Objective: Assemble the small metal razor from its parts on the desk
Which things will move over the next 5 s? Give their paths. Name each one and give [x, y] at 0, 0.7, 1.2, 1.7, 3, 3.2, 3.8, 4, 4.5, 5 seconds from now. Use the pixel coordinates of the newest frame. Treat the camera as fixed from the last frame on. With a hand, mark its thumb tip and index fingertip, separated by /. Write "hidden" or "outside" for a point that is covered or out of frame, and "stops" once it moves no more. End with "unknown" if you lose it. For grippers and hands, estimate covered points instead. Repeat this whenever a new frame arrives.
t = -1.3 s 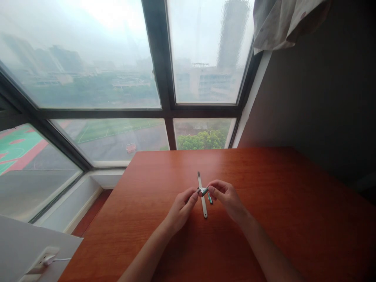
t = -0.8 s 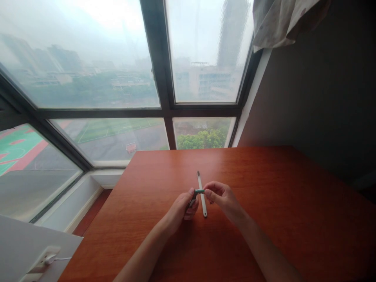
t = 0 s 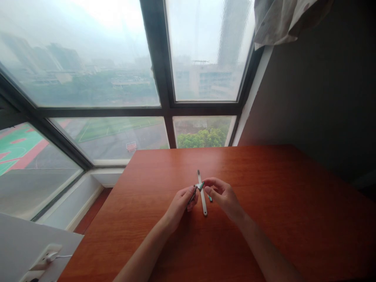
metal razor handle: [192, 197] [192, 198] [192, 200] [193, 200] [189, 194] [191, 195] [188, 194] [188, 194] [187, 193] [184, 190]
razor blade cartridge: [201, 186] [202, 188] [203, 190] [203, 190] [211, 178] [209, 180] [203, 180] stops
left hand: [194, 186]/[195, 202] [193, 187]/[196, 205] [195, 189]/[196, 207] [196, 191]/[197, 207] [192, 185]/[194, 194] [192, 185]/[196, 195] [191, 184]/[195, 191] [190, 184]/[195, 191] [189, 183]/[193, 190] [186, 181]/[190, 189]
right hand: [205, 188]/[203, 186] [205, 196]/[201, 183] [205, 197]/[201, 184] [206, 198]/[201, 185] [212, 184]/[210, 175] [211, 186]/[208, 178] [208, 184]/[203, 181] [209, 184]/[203, 178] [199, 192]/[203, 191] [202, 189]/[205, 193]

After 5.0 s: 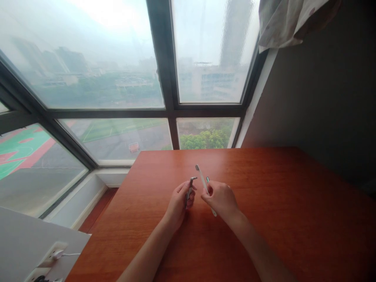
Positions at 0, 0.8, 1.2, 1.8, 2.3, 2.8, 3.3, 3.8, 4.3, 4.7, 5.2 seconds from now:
white toothbrush: [206, 190] [221, 186] stops
left hand: [191, 182]/[195, 190] [195, 185]/[199, 193] stops
right hand: [206, 190]/[209, 194] [226, 188]/[218, 191] [223, 190]/[219, 197] [224, 190]/[219, 192] [225, 190]/[222, 195] [224, 191]/[220, 197] [223, 191]/[221, 201] [224, 189]/[221, 197] [224, 190]/[221, 197] [223, 190]/[219, 196] [224, 189]/[220, 191]

